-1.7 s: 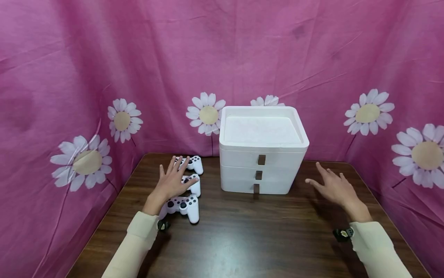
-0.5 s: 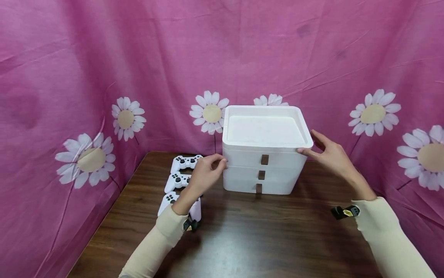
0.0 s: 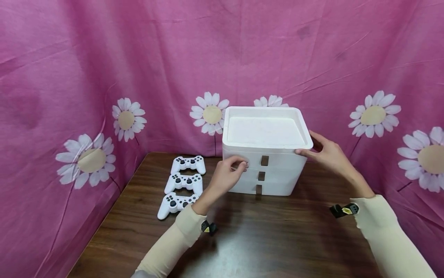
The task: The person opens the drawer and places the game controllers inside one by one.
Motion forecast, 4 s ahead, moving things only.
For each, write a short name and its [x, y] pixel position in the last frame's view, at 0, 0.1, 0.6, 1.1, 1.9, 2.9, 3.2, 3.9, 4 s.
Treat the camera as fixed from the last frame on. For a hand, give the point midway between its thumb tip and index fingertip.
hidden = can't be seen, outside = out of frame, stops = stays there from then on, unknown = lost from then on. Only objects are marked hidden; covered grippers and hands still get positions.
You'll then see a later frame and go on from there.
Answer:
white drawer with brown pull tab: [264, 159] [264, 159] [264, 159] [264, 159] [266, 158] [267, 166] [268, 172] [270, 184] [269, 185]
left hand: [252, 163] [255, 164] [269, 169] [273, 167] [280, 162] [281, 172] [281, 179] [284, 192] [285, 194]

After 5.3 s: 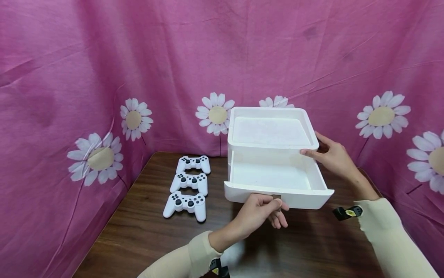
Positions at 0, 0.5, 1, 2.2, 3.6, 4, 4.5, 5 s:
white game controller: [185, 203] [185, 203] [185, 203] [185, 203] [185, 204] [185, 203] [184, 196] [183, 178]
left hand: [293, 209] [282, 214] [252, 217] [196, 196] [190, 208] [191, 208] [192, 197] [191, 179]

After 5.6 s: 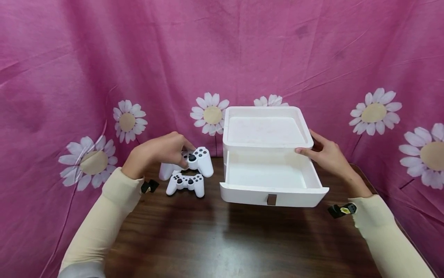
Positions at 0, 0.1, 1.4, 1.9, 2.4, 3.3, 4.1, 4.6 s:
white game controller: [185, 161] [187, 159] [242, 149] [266, 153] [273, 167] [271, 172] stops
left hand: [194, 161] [196, 160] [249, 150] [271, 152] [281, 166] [279, 174] [285, 166] [280, 175]

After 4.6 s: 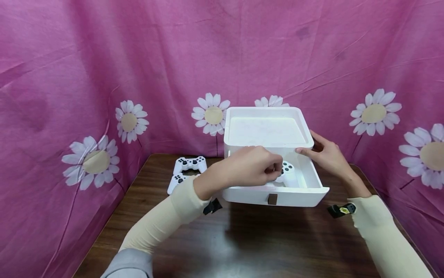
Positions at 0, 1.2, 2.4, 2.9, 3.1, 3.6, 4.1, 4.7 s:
white drawer with brown pull tab: [273, 198] [273, 198] [273, 199] [273, 198] [273, 198] [273, 195] [271, 183] [269, 171]
left hand: [281, 175] [270, 208] [280, 215] [290, 205] [290, 205] [290, 203] [286, 189] [284, 176]

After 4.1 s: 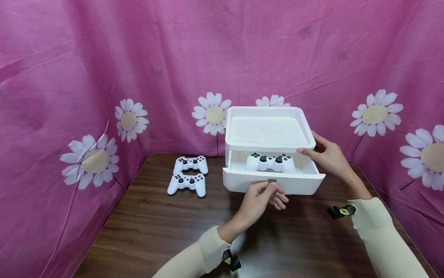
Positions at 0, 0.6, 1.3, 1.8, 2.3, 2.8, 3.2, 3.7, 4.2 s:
white drawer with brown pull tab: [273, 183] [270, 171] [268, 158] stops
left hand: [287, 189] [285, 176] [282, 161] [280, 164] [267, 181] [275, 183] [276, 179] stops

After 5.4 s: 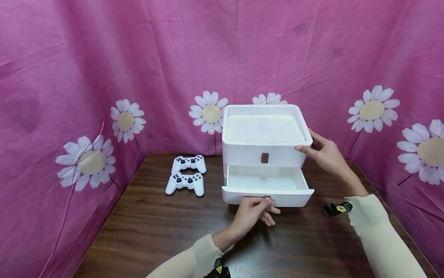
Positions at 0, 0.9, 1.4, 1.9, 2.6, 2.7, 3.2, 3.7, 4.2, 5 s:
white drawer with brown pull tab: [267, 199] [268, 209] stops
left hand: [280, 205] [281, 218] [280, 218] [251, 233] [210, 198] [207, 192] [193, 176] [191, 180] [192, 181] [193, 183]

